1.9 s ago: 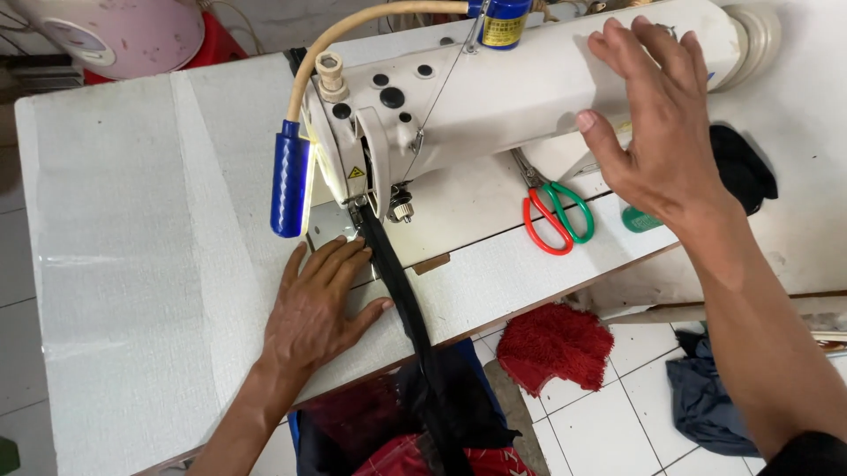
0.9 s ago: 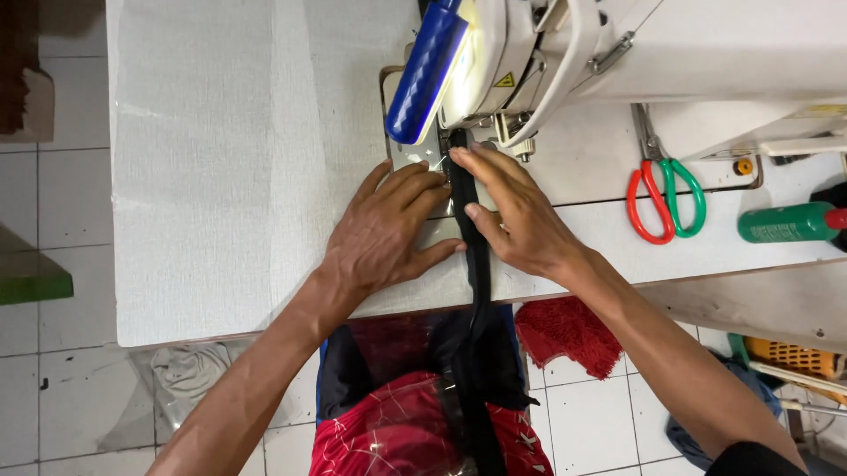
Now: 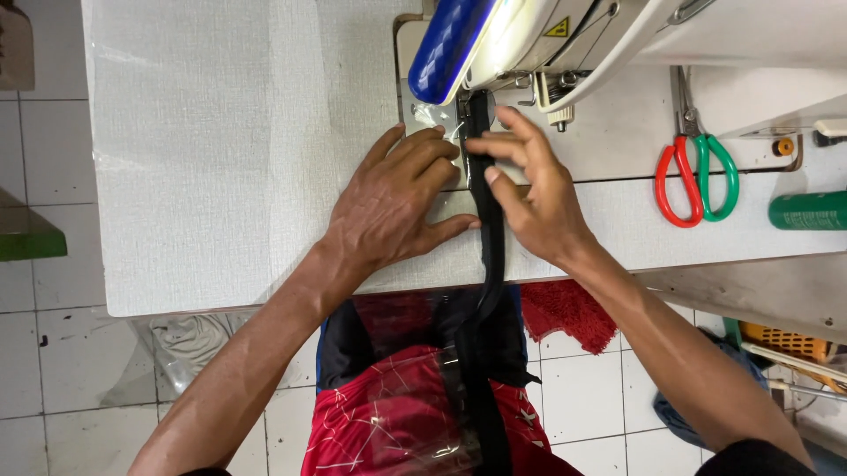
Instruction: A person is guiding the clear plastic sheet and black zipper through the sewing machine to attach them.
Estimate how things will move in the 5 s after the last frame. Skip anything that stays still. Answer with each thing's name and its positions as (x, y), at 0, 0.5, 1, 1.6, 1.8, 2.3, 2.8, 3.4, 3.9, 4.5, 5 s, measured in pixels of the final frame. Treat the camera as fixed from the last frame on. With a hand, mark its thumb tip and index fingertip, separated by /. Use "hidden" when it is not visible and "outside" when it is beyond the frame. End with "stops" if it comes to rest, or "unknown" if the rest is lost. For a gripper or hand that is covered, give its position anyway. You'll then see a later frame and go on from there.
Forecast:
black zipper tape: (492, 254) (494, 255) (497, 264) (497, 268) (499, 269) (501, 267) (500, 274) (493, 279) (497, 273) (498, 291) (495, 283)
clear plastic sheet: (430, 271) (430, 273) (429, 274) (430, 276) (434, 277) (440, 278) (452, 282) (416, 315) (452, 324) (426, 306) (433, 295)
left hand: (479, 223)/(453, 184) (483, 225)/(473, 154) (484, 224)/(474, 158) (484, 211)/(474, 164) (481, 210)/(474, 175) (488, 209)/(476, 162) (467, 232)/(459, 208) (398, 406)/(403, 384) (400, 463)/(420, 453) (395, 412)/(399, 407) (430, 313)/(420, 273)
right hand: (486, 178)/(483, 124) (492, 177)/(496, 123) (486, 214)/(478, 177) (486, 213)/(477, 176) (486, 210)/(479, 173) (489, 212)/(481, 177) (488, 211)/(481, 175) (482, 212)/(488, 164) (485, 218)/(474, 177) (468, 234)/(475, 178) (475, 272)/(472, 224)

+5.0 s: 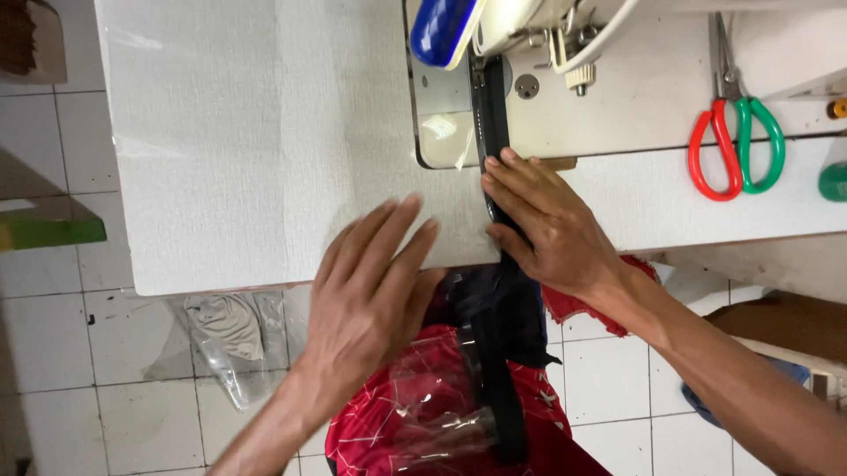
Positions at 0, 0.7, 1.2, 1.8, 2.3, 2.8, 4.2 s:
black zipper tape: (504, 238) (506, 243) (511, 244) (511, 247) (511, 247) (508, 254) (515, 279)
clear plastic sheet: (443, 251) (442, 257) (450, 257) (452, 259) (453, 260) (434, 271) (437, 279)
left hand: (439, 264)/(428, 224) (506, 184)/(485, 152) (511, 201)/(489, 147) (513, 202)/(488, 146) (512, 203)/(487, 141) (406, 345)/(377, 305) (417, 417)/(416, 413)
right hand: (485, 229)/(481, 179) (501, 229)/(489, 189) (502, 210)/(494, 169) (500, 210)/(492, 171) (501, 206)/(494, 168) (494, 204)/(489, 163) (494, 231)/(484, 178)

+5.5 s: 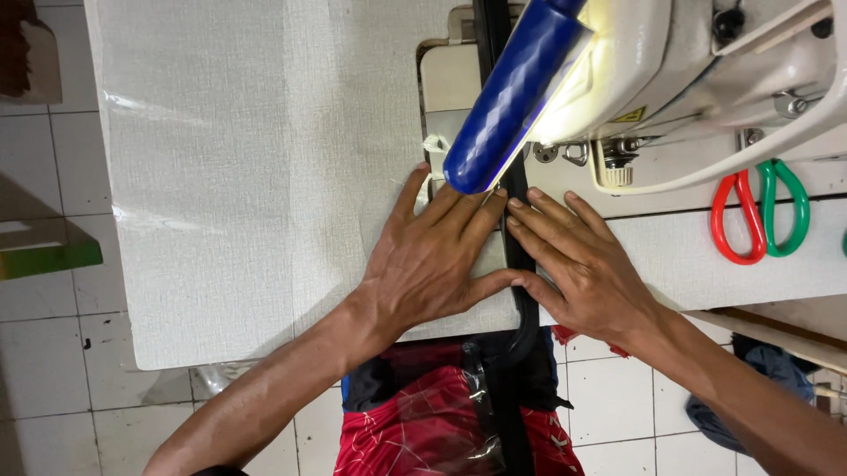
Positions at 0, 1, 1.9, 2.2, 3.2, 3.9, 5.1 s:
black zipper tape: (524, 291) (531, 302) (531, 295) (525, 251) (526, 291) (518, 315) (532, 313)
clear plastic sheet: (450, 317) (460, 315) (457, 316) (462, 316) (446, 340) (440, 340) (449, 322)
left hand: (533, 277)/(503, 195) (526, 280)/(502, 180) (531, 275)/(507, 175) (531, 272)/(505, 187) outside outside/(450, 471) (537, 295)/(509, 211)
right hand: (514, 273)/(507, 220) (515, 267)/(512, 220) (522, 264)/(518, 217) (532, 264)/(527, 216) (514, 268)/(517, 205) (497, 275)/(512, 225) (518, 298)/(509, 246)

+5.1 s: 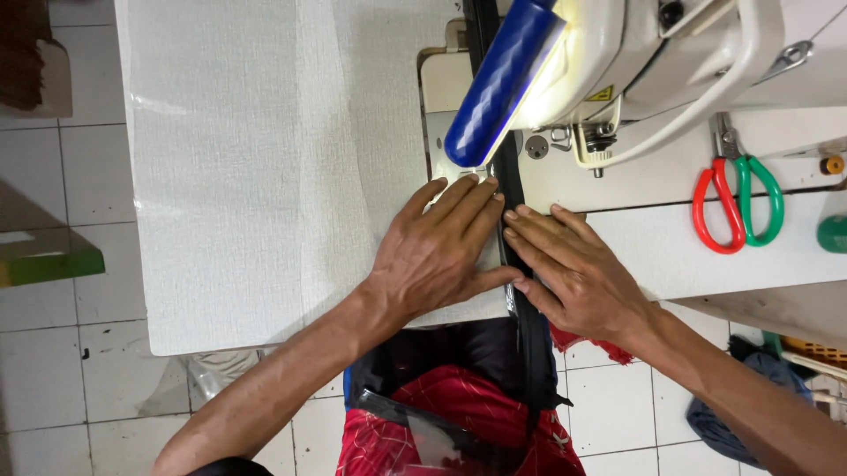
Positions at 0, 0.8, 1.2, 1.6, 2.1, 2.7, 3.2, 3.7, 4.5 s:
black zipper tape: (524, 291) (524, 286) (526, 291) (529, 295) (529, 295) (532, 299) (529, 306) (524, 292) (513, 311)
clear plastic sheet: (450, 301) (454, 301) (457, 303) (461, 308) (463, 308) (469, 307) (452, 294) (453, 343) (437, 325)
left hand: (528, 274)/(502, 199) (524, 262)/(499, 186) (520, 251)/(500, 190) (520, 261)/(499, 183) (525, 264)/(501, 191) (527, 264)/(498, 181) (452, 373)/(435, 353) outside (433, 470)/(439, 455)
right hand: (512, 280)/(502, 233) (511, 266)/(505, 222) (512, 267)/(505, 223) (513, 265)/(509, 222) (515, 261)/(509, 217) (516, 260)/(511, 216) (516, 265)/(510, 221) (508, 261)/(513, 202) (493, 272)/(499, 230)

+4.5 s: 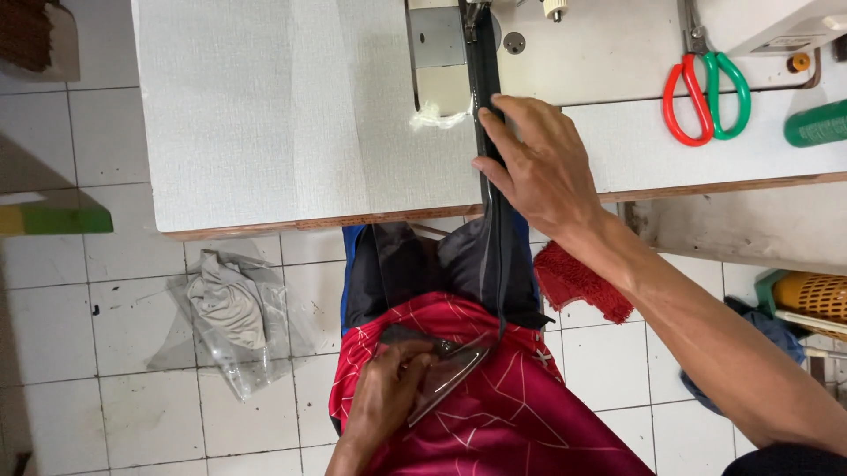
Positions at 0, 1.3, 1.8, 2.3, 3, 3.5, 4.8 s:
black zipper tape: (495, 198) (503, 168) (504, 170) (506, 183) (509, 187) (513, 193) (513, 195)
clear plastic sheet: (426, 218) (438, 200) (441, 203) (444, 209) (448, 209) (452, 208) (465, 193)
left hand: (424, 358)/(431, 349) (507, 166)/(482, 89) (504, 155)/(486, 91) (505, 162)/(484, 94) (509, 157)/(485, 95) (509, 168)/(484, 87) (477, 207)/(461, 159)
right hand: (476, 161)/(481, 120) (498, 182)/(491, 135) (499, 171)/(493, 128) (500, 165)/(492, 122) stops

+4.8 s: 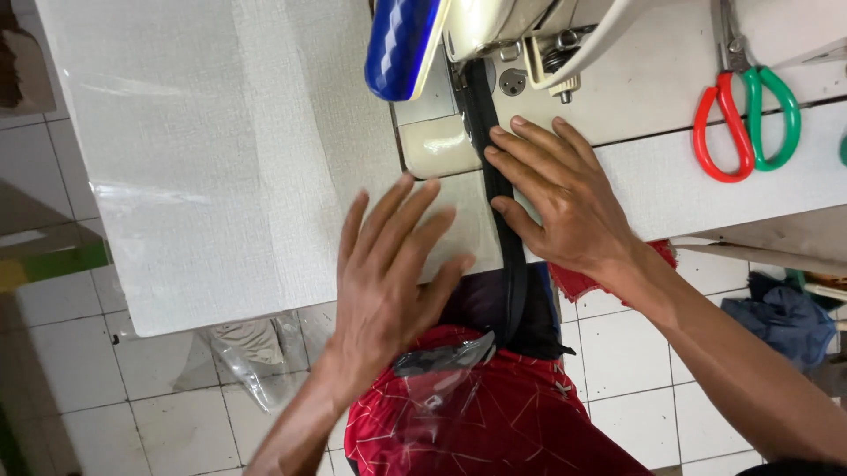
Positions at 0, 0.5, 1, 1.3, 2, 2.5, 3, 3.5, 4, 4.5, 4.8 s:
black zipper tape: (510, 238) (509, 248) (495, 267) (504, 277) (486, 180) (506, 221) (499, 221) (502, 225) (492, 231) (500, 245) (501, 247)
clear plastic sheet: (457, 238) (428, 287) (426, 307) (428, 291) (424, 244) (433, 226) (425, 227) (429, 235) (408, 247) (420, 249) (423, 249)
left hand: (470, 260)/(447, 213) (462, 473)/(478, 444) outside/(464, 473) (440, 443)/(449, 432) (502, 240)/(488, 187) (499, 234)/(494, 188) (492, 234)/(486, 192) (492, 227)/(483, 194) (487, 217)/(472, 189) (484, 218)/(456, 206) (492, 219)/(472, 169)
right hand: (490, 200)/(485, 152) (485, 201)/(492, 130) (473, 214)/(470, 176) (469, 227)/(482, 177) (475, 261)/(471, 231) unknown

